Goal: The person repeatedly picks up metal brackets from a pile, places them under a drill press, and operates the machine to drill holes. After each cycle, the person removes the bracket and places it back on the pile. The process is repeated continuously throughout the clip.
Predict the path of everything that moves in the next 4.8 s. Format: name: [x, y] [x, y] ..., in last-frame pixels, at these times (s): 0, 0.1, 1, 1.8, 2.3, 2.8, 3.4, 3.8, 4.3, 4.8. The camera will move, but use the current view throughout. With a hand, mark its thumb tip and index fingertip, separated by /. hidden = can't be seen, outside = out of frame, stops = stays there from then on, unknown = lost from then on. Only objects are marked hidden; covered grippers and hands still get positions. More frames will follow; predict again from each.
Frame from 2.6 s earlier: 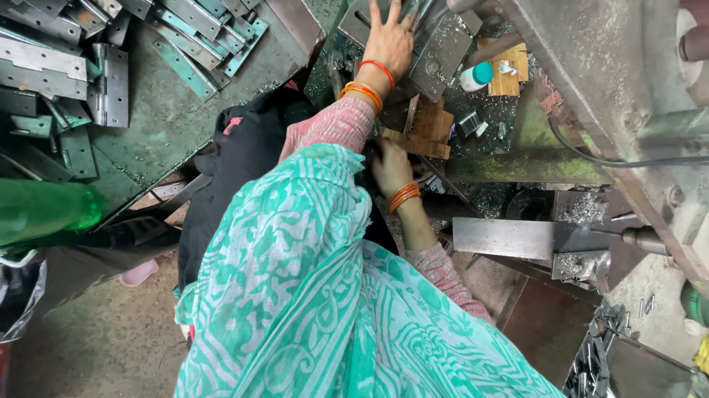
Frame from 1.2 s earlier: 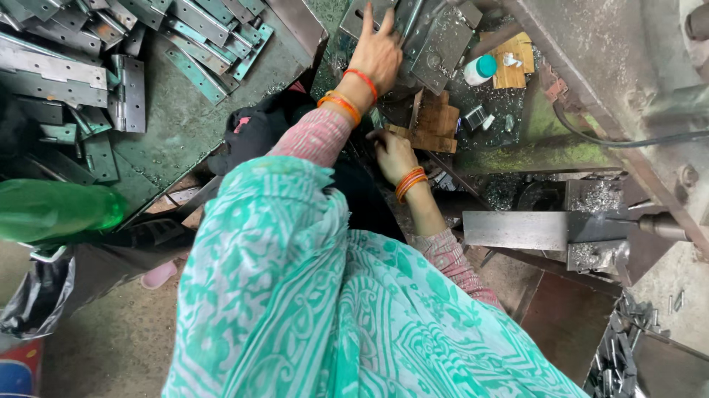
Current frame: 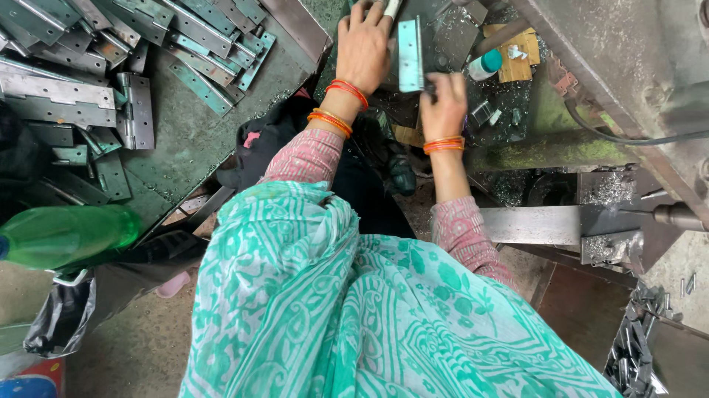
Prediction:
steel hinge: [411, 55] [409, 47] [408, 31] [418, 16] [411, 20] [403, 19] [201, 70] hidden hidden hidden
steel hinge: hidden hidden hidden hidden hidden hidden hidden hidden [127, 115] [141, 89]
machine lever with black grip: [399, 166] [399, 166] [384, 146] [374, 166] [380, 151] [369, 169] [371, 154] [374, 152] [375, 152] [382, 150]
left hand: [393, 49]/[389, 21] [399, 67]/[395, 37] [391, 62]/[396, 36] [404, 40]/[405, 25] [397, 44]/[399, 26] [393, 39]/[399, 16] [220, 95]/[216, 81] [199, 143]/[192, 133] [175, 134]/[135, 119] [167, 110]/[135, 80]
right hand: [430, 93]/[438, 82] [411, 96]/[415, 75] [381, 160]/[383, 144] [373, 165]/[371, 154] [379, 154]/[378, 143] [367, 170]/[367, 159] [372, 153]/[368, 142] [375, 150]/[370, 139] stops

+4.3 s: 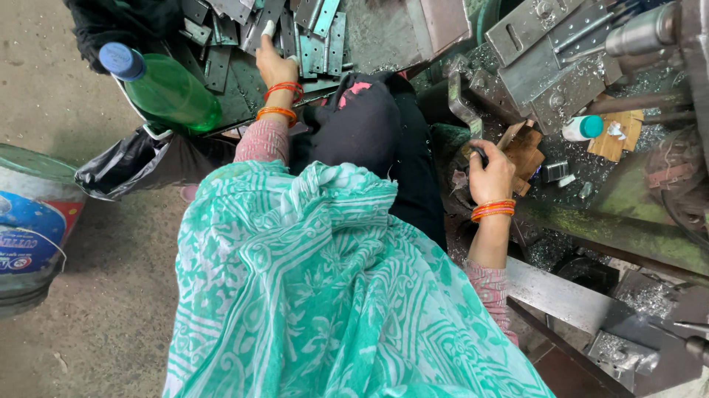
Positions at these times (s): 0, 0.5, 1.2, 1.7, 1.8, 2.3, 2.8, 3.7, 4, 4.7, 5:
steel hinge: [266, 22] [301, 4] [541, 74] [542, 69] [544, 61] [541, 68] [539, 58] [540, 59] [548, 56] [556, 48] [560, 48]
machine lever with black grip: [477, 153] [497, 153] [502, 149] [473, 167] [467, 163] [463, 164] [474, 149] [435, 172] [454, 159] [457, 157] [445, 168]
left hand: [293, 59]/[270, 29] [311, 32]/outside [506, 107]/[526, 73] [508, 95]/[513, 77] [510, 93]/[514, 76] [503, 86]/[528, 67] [506, 80]/[519, 62] [519, 73]/[523, 65] [519, 77]/[526, 63] [528, 64]/[532, 54] [529, 63]/[533, 55]
right hand: [476, 152]/[475, 141] [477, 154]/[476, 143] [475, 156]/[479, 143] [456, 169]/[460, 158] [453, 169]/[459, 160] [453, 169]/[459, 158] [462, 161]/[467, 148] [427, 174]/[433, 161] [448, 163]/[448, 152] [450, 163]/[451, 153] [434, 172]/[437, 165]

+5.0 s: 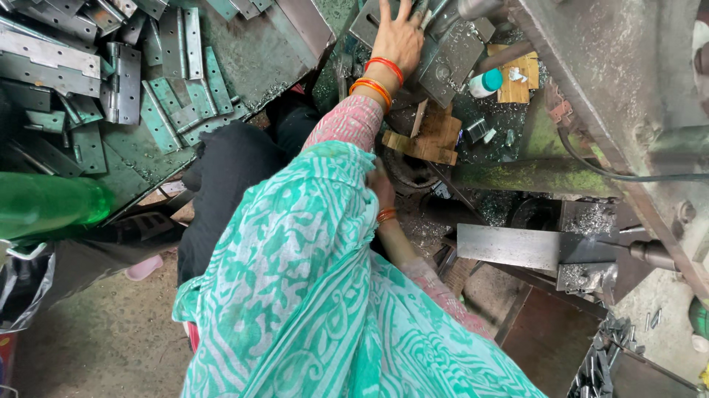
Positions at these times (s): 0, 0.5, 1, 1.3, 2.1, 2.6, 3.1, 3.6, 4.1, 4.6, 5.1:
steel hinge: [434, 17] [429, 4] [403, 49] [402, 46] [433, 71] [403, 61] [401, 75] [418, 38] [420, 33] [421, 26] [424, 19]
machine lever with black grip: [371, 168] [376, 153] [382, 144] [380, 149] [396, 167] [396, 167] [400, 150] [388, 143] [371, 164] [370, 166] [379, 145]
left hand: [412, 39]/[413, 30] [410, 40]/[411, 23] [378, 91]/[378, 77] [388, 80]/[387, 68] [412, 54]/[409, 48] [378, 58]/[377, 29] [368, 81]/[358, 68] [397, 65]/[407, 40] [399, 63]/[406, 41] [399, 54]/[406, 34] [406, 47]/[408, 30]
right hand: [365, 171]/[367, 162] [376, 157]/[376, 147] [381, 139]/[370, 131] [379, 139]/[371, 130] [443, 97]/[453, 87] [403, 101]/[406, 85] [393, 148]/[399, 130] [377, 152]/[392, 129] [363, 169]/[370, 147] [366, 165]/[372, 149] [376, 155]/[382, 140]

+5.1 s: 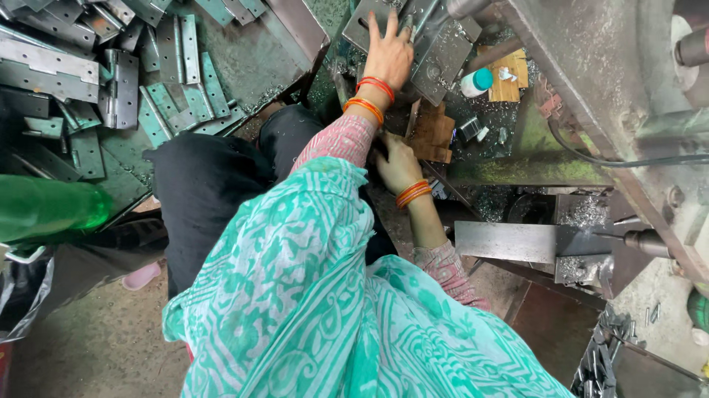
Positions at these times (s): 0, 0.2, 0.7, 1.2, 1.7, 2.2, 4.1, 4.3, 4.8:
steel hinge: [422, 22] [421, 17] [425, 32] [425, 16] [423, 19] [421, 24] [201, 72] hidden hidden
machine lever with black grip: [380, 146] [367, 170] [380, 161] [378, 154] [376, 161] [374, 166] [374, 151] [372, 152] [366, 154]
left hand: [404, 49]/[407, 33] [405, 48]/[408, 29] [411, 52]/[411, 33] [408, 43]/[407, 34] [408, 42]/[408, 31] [409, 43]/[409, 35] [196, 67]/[190, 67] [191, 112]/[182, 102] [204, 101]/[164, 74]
right hand: [377, 157]/[382, 142] [359, 175]/[366, 155] [377, 168]/[379, 152] [375, 162]/[374, 144] [375, 166]/[372, 147] [375, 170]/[373, 152] [373, 151]/[376, 134] [367, 149]/[371, 134] [363, 153]/[366, 138]

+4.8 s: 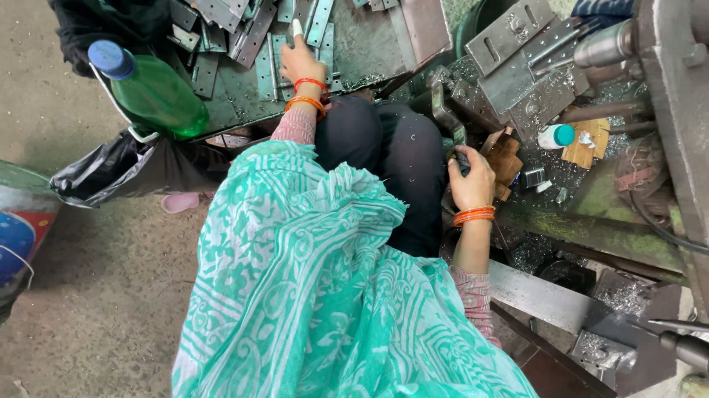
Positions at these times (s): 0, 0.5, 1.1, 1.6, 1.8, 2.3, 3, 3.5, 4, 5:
steel hinge: [310, 61] [317, 47] [532, 65] [541, 72] [545, 70] [538, 71] [536, 68] [534, 62] [537, 64] [556, 55]
machine lever with black grip: [462, 160] [471, 157] [484, 152] [474, 153] [466, 159] [466, 154] [465, 154] [435, 170] [426, 182] [434, 175]
left hand: [317, 66]/[295, 30] [327, 54]/[308, 23] [511, 68]/[527, 37] [504, 110]/[516, 84] [509, 102]/[524, 78] [501, 98]/[521, 78] [503, 90]/[517, 72] [511, 82]/[530, 61] [513, 81]/[527, 65] [526, 70]/[532, 58]
right hand: [452, 160]/[459, 148] [464, 157]/[472, 145] [471, 157]/[481, 143] [463, 159]/[474, 147] [456, 171]/[466, 158] [458, 163]/[467, 153] [457, 162]/[465, 149] [429, 176]/[437, 164] [419, 183]/[427, 169] [423, 180]/[433, 165]

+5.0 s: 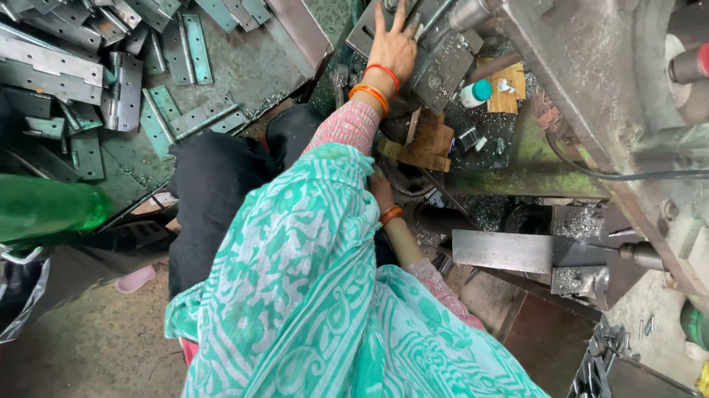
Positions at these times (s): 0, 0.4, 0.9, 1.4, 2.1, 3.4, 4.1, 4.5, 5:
steel hinge: [433, 20] [413, 52] [413, 64] [443, 88] [416, 55] [416, 47] [416, 53] [417, 45] [412, 47]
machine lever with black grip: [370, 171] [385, 146] [384, 149] [400, 169] [400, 169] [382, 157] [374, 173] [387, 147] [373, 174]
left hand: [411, 43]/[413, 29] [393, 89]/[390, 79] [395, 87]/[400, 69] [412, 69]/[413, 55] [406, 93]/[398, 66] [404, 76]/[401, 69] [403, 79]/[401, 65] [396, 78]/[399, 62] [398, 73]/[397, 65]
right hand: [362, 180]/[365, 162] [385, 148]/[382, 137] [384, 151]/[387, 140] [445, 110]/[457, 101] [402, 138]/[407, 116] [379, 171]/[384, 151] [372, 172]/[374, 159] [384, 159]/[387, 145] [371, 174]/[372, 160]

